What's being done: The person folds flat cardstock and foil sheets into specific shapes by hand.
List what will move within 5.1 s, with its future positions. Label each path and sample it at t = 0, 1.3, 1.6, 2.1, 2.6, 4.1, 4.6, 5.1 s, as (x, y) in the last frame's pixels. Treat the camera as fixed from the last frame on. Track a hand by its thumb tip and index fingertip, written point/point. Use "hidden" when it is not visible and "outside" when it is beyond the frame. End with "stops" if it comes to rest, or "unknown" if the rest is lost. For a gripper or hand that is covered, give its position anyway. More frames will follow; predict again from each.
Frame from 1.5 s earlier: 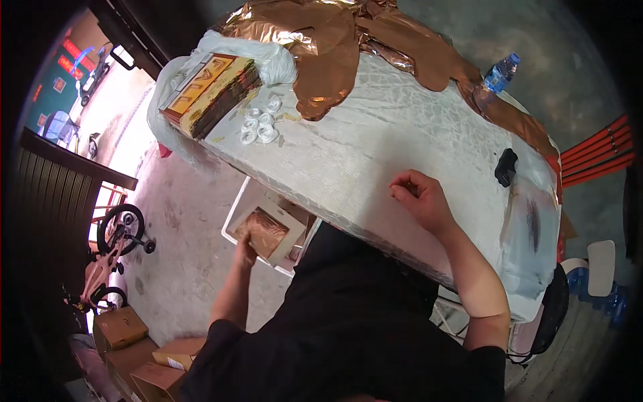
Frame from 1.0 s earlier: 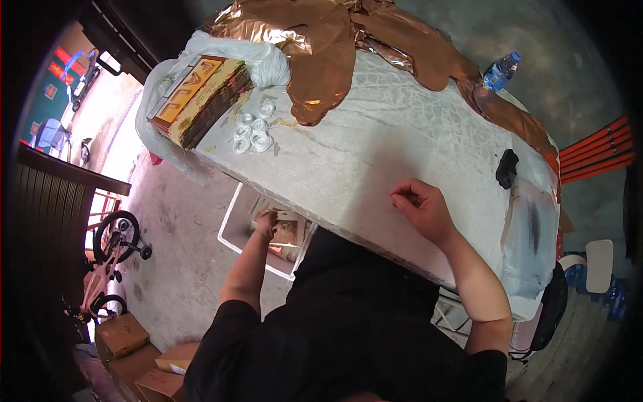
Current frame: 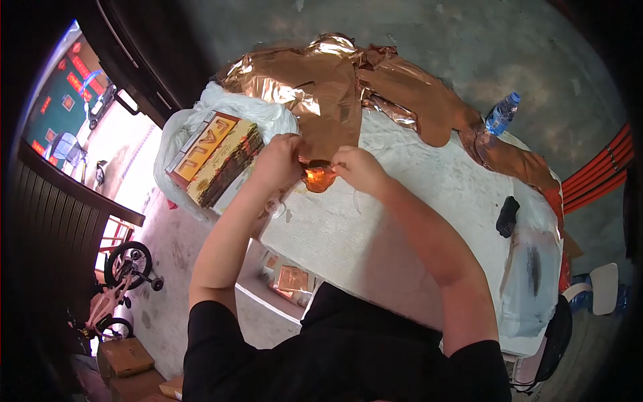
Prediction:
copper foil letter A balloon: (320, 98) (410, 44) (439, 143) (405, 222) (399, 218) stops
left hand: (298, 154)/(304, 145) (318, 158)/(305, 124) (316, 157)/(305, 120) (354, 164)/(338, 144) (345, 148)/(341, 146) (323, 122)/(320, 112) (347, 134)/(347, 132) (399, 331)/(412, 330)
right hand: (336, 167)/(338, 166) (525, 43)/(519, 30) (556, 204)/(549, 195) (494, 286)/(487, 275) (431, 260)/(427, 254) (430, 254)/(432, 233) (436, 235)/(436, 220) (399, 116)/(405, 105)

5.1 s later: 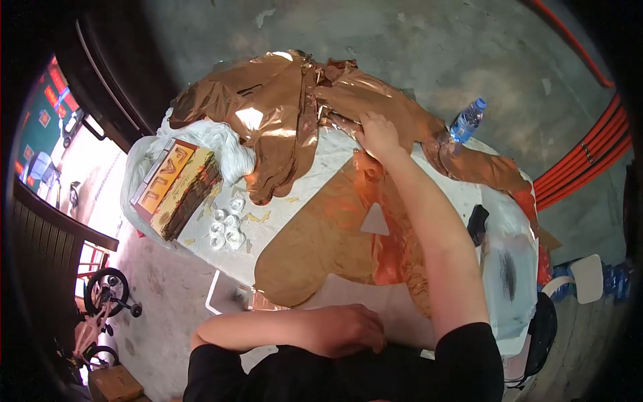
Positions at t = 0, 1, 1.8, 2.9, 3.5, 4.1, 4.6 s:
copper foil letter F balloon: (387, 106) (380, 100) (383, 102) (513, 56) (394, 208) (393, 258) (384, 256)
left hand: (366, 354)/(380, 352) (340, 212)/(344, 203) (339, 213)/(344, 202) (348, 128)/(349, 113) (356, 248)/(366, 225) (357, 240)/(368, 219) (341, 243)/(351, 212)
right hand: (358, 133)/(364, 121) (357, 105)/(363, 107) (358, 101)/(363, 105) (536, 22)/(530, 20) (425, 258)/(419, 250) (406, 269)/(404, 251) (368, 267)/(377, 229)

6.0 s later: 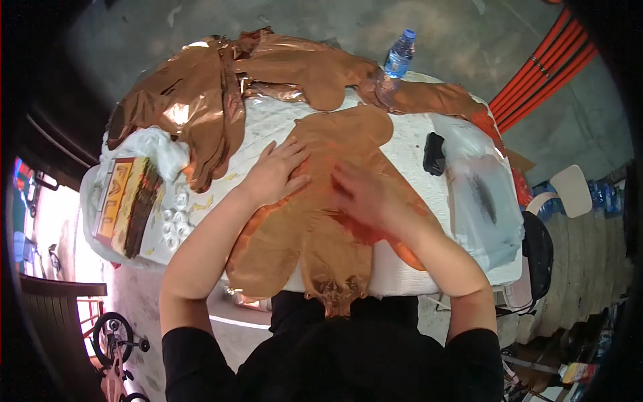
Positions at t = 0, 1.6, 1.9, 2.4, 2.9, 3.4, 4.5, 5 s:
copper foil letter L balloon: (434, 98) (436, 96) (437, 96) (456, 83) outside (339, 192) (334, 212) (336, 211)
right hand: (332, 200)/(335, 177) (386, 98)/(393, 99) (391, 93)/(404, 97) (463, 75)/(465, 70) unknown

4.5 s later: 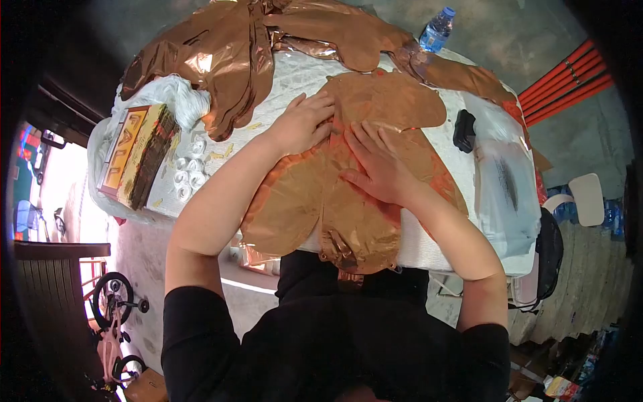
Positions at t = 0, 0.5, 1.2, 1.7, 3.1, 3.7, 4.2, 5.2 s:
left hand: (328, 127)/(333, 110) (328, 129)/(335, 109) (328, 128)/(336, 104) (327, 129)/(338, 108) (326, 134)/(331, 108) (322, 126)/(326, 99) (310, 188)/(317, 149) (331, 152)/(332, 123)

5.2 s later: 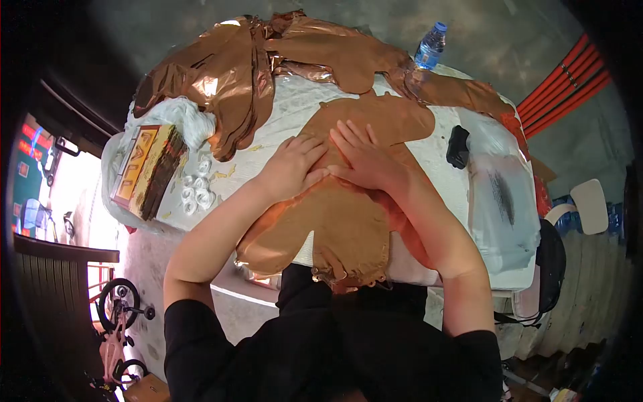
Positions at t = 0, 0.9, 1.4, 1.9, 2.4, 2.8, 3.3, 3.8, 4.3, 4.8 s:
copper foil letter A balloon: (289, 221) (289, 221) (289, 221) (289, 221) (313, 213) (333, 206) (327, 208) (326, 202) (324, 200) (327, 195)
left hand: (324, 172)/(326, 145) (367, 140)/(373, 125) (373, 143)/(374, 123) (374, 142)/(376, 121) (372, 143)/(377, 123) (373, 144)/(379, 125) (365, 143)/(372, 127) (360, 147)/(365, 132) (368, 139)/(370, 129) (363, 144)/(360, 140)
right hand: (332, 170)/(336, 130) (362, 226)/(364, 182) (409, 300)/(409, 288) (406, 320)/(401, 317) (442, 224)/(449, 218) (433, 204)/(440, 209) (328, 204)/(333, 203) (349, 137)/(361, 109) (384, 115)/(387, 101) (369, 101)/(362, 87)

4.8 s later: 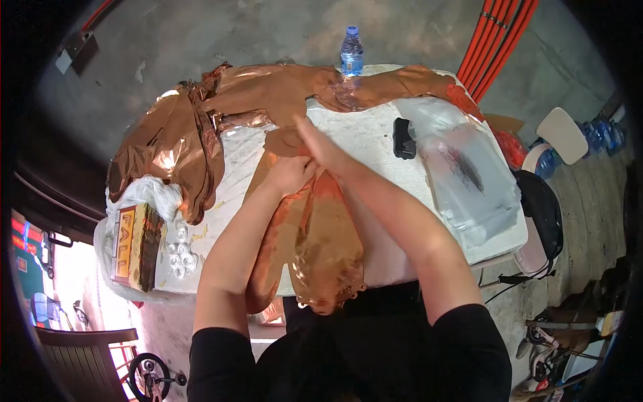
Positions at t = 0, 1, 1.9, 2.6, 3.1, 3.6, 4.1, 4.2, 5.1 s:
copper foil letter A balloon: (296, 226) (296, 238) (292, 224) (291, 228) (291, 231) (286, 244) (273, 238) (274, 235) (305, 225)
copper foil letter L balloon: (325, 213) (317, 224) (310, 211) (308, 216) (309, 217) (310, 222) (305, 215) stops
left hand: (312, 170)/(310, 167) (310, 162)/(306, 162) (310, 142)/(309, 125) (317, 142)/(319, 132) (324, 145)/(317, 126) (301, 197)/(302, 173) (246, 284)/(224, 276) (244, 283)/(226, 278) (267, 215)/(263, 203)
right hand: (300, 130)/(293, 118) (325, 216)/(318, 183) (321, 227)/(319, 189) (320, 228)/(318, 190) (320, 229)/(318, 189) (323, 232)/(318, 189) (323, 233)/(317, 188) (323, 233)/(317, 188) (335, 229)/(316, 190)

